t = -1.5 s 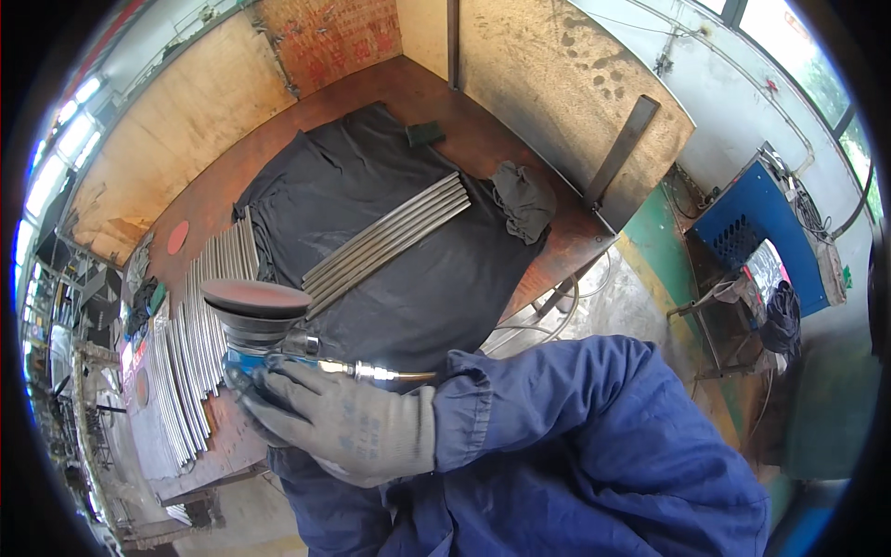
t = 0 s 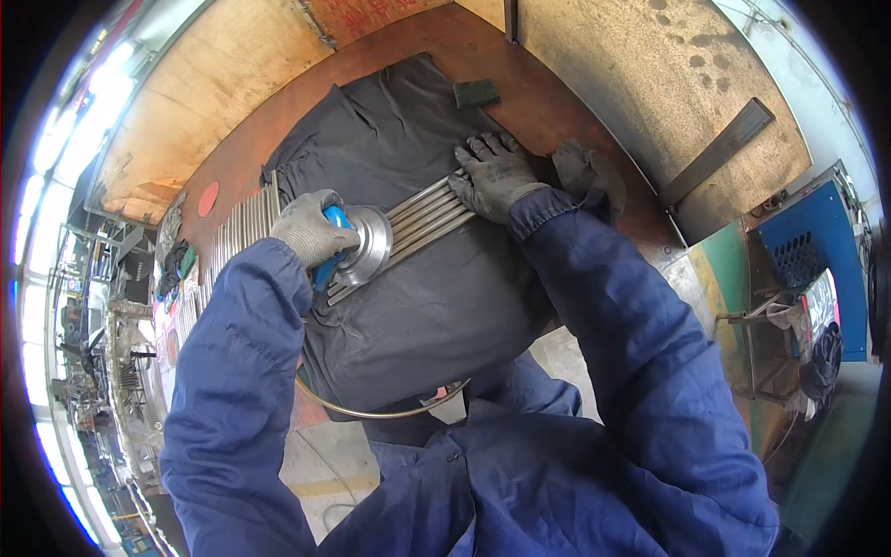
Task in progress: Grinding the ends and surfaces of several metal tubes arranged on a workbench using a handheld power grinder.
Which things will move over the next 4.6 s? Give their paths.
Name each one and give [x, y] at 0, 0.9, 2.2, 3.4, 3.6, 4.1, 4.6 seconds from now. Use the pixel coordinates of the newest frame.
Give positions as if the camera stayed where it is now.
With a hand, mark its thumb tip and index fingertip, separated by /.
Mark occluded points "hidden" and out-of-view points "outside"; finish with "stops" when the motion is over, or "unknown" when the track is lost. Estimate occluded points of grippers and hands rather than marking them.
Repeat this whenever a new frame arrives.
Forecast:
blue and silver pneumatic sander: [351, 242] [361, 245] [364, 248] [375, 237] [388, 227] [358, 236] [395, 221]
bunch of steel tubes: [415, 223] [415, 223] [416, 217] [419, 216] [425, 212] [421, 213] [429, 208]
left hand: [351, 239]/[338, 211] [367, 230]/[346, 215] [366, 244]/[353, 215] [378, 228]/[364, 199] [392, 219]/[378, 194] [361, 227]/[348, 197] [397, 214]/[385, 189]
right hand: [458, 179]/[466, 147] [458, 178]/[466, 145] [459, 179]/[461, 157] [433, 186]/[439, 177] [443, 181]/[443, 176] [453, 176]/[446, 169] [452, 172]/[449, 168]

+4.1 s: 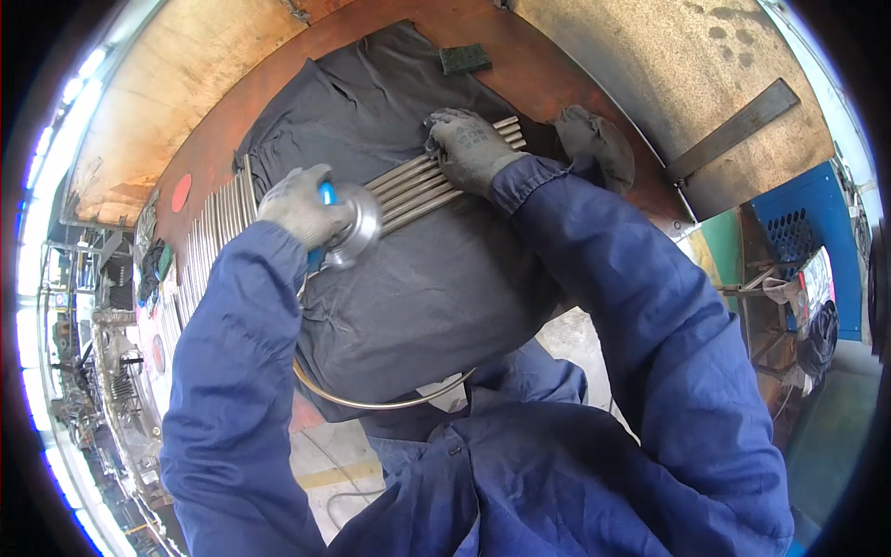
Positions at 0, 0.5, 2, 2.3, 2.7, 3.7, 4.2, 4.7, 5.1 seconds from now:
blue and silver pneumatic sander: [343, 219] [382, 199] [393, 186] [354, 214] [366, 213] [329, 219] [364, 205] [375, 201] [375, 200]
bunch of steel tubes: [412, 189] [424, 183] [436, 180] [418, 187] [421, 186] [408, 186] [411, 182] [420, 178] [418, 177]
left hand: [345, 209]/[329, 176] [385, 191]/[369, 164] [400, 176]/[384, 139] [358, 205]/[345, 166] [365, 208]/[354, 172] [328, 209]/[317, 181] [365, 192]/[351, 163] [377, 190]/[364, 164] [380, 190]/[362, 160]
right hand: [444, 148]/[436, 140] [443, 143]/[439, 139] [464, 124]/[450, 98] [464, 126]/[447, 102] [459, 126]/[450, 104] [433, 124]/[442, 94] [427, 132]/[433, 103] stops

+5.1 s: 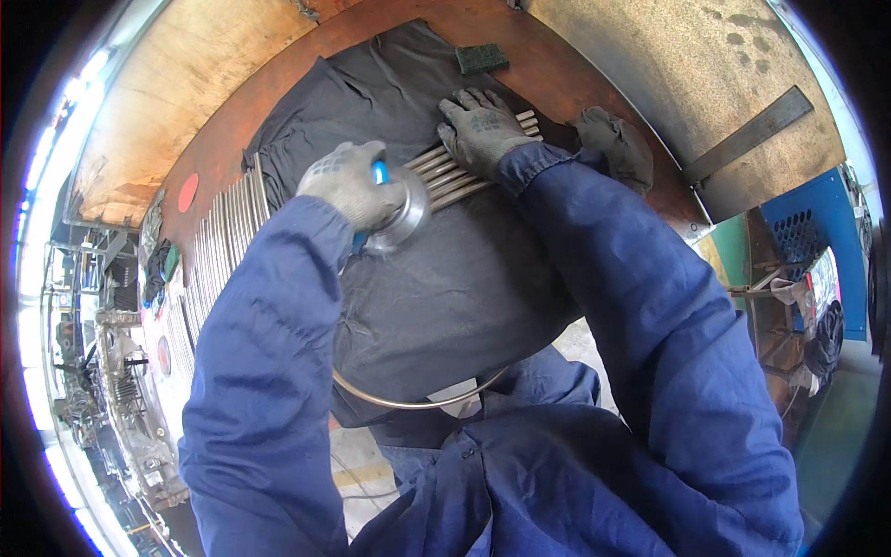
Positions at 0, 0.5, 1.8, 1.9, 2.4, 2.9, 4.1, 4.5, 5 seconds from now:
blue and silver pneumatic sander: [390, 202] [366, 209] [368, 203] [344, 214] [372, 206] [359, 202] [365, 197] [374, 196] [373, 203]
left hand: [395, 192]/[376, 161] [369, 193]/[353, 170] [370, 190]/[355, 159] [345, 200]/[330, 174] [373, 183]/[357, 157] [359, 187]/[343, 161] [368, 187]/[353, 159] [377, 181]/[364, 156] [375, 192]/[363, 165]
right hand: [445, 128]/[450, 102] [442, 128]/[448, 102] [443, 130]/[448, 104] [444, 132]/[448, 104] [442, 134]/[445, 105] [469, 225]/[457, 148] [458, 158]/[452, 133] [457, 156]/[447, 136] [455, 157]/[445, 135]

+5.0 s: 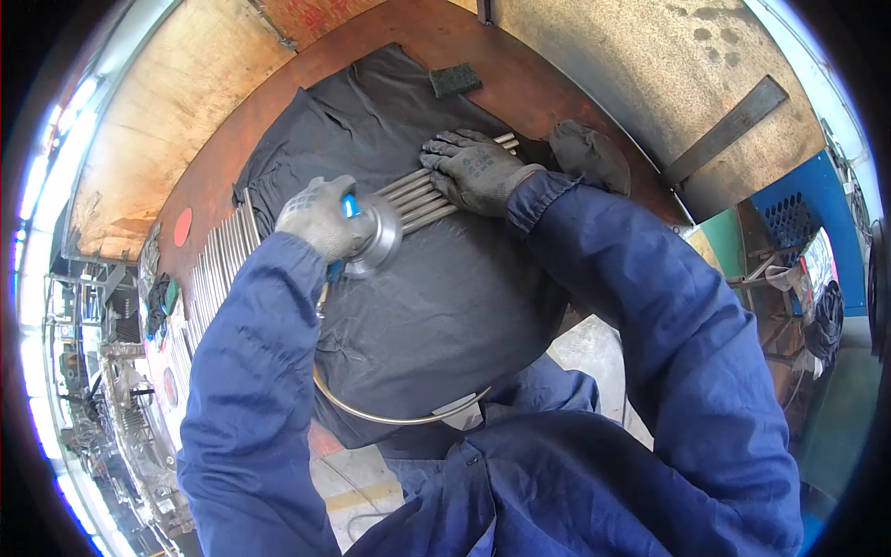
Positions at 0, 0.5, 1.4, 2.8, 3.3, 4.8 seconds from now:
blue and silver pneumatic sander: [362, 231] [366, 232] [369, 214] [347, 245] [331, 239] [373, 207]
left hand: [363, 220]/[350, 194] [367, 220]/[354, 195] [372, 206]/[357, 171] [349, 230]/[333, 204] [331, 224]/[317, 205] [379, 192]/[360, 166]
right hand: [438, 179]/[428, 158] [437, 179]/[427, 158] [446, 180]/[435, 156] [448, 196]/[432, 164] stops

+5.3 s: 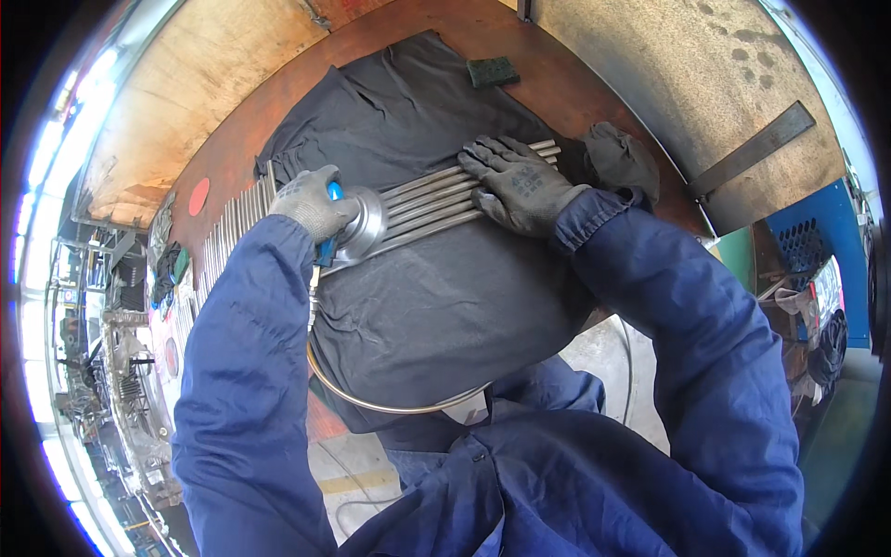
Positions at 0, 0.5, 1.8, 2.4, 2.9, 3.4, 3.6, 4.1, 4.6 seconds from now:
blue and silver pneumatic sander: [348, 219] [376, 205] [378, 192] [375, 198] [391, 208] [373, 212] [352, 226] [415, 206] [323, 230]
left hand: [352, 204]/[335, 190] [383, 188]/[366, 168] [388, 179]/[372, 148] [385, 185]/[370, 152] [398, 192]/[381, 171] [380, 200]/[364, 174] [358, 214]/[343, 189] [419, 195]/[404, 161] [328, 218]/[313, 200]

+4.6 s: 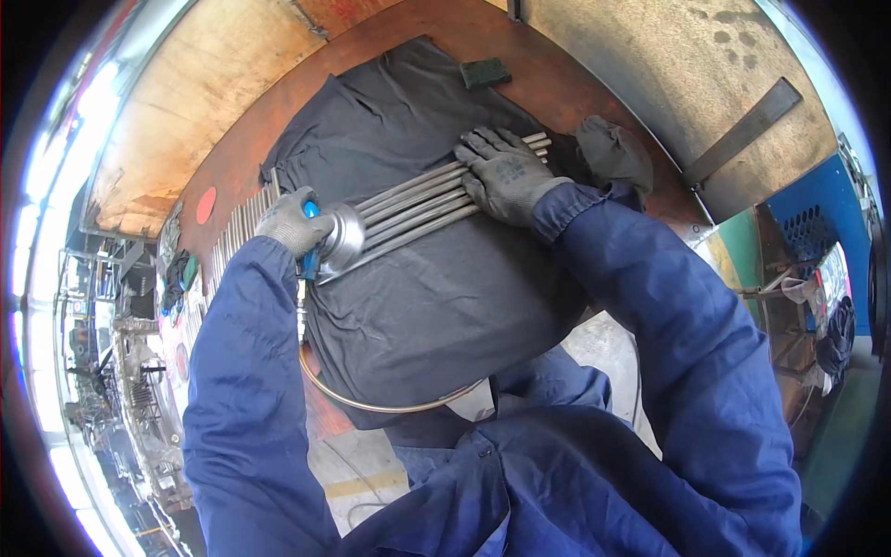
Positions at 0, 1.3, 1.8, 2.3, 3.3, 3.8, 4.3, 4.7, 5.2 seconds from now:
blue and silver pneumatic sander: [327, 233] [334, 232] [350, 244] [350, 238] [350, 242] [372, 237] [358, 240] stops
left hand: [332, 220]/[317, 204] [335, 219]/[323, 201] [351, 233]/[338, 212] [352, 232]/[342, 209] [353, 236]/[340, 215] [373, 232]/[363, 207] [364, 231]/[349, 208] [353, 234]/[337, 210] [355, 233]/[342, 211]
right hand: [470, 177]/[465, 148] [450, 196]/[444, 163] [449, 201]/[441, 163] [448, 200]/[441, 163] [447, 201]/[440, 163] [450, 200]/[442, 163] [450, 203]/[441, 165] [453, 208]/[444, 168] [457, 218]/[449, 177]

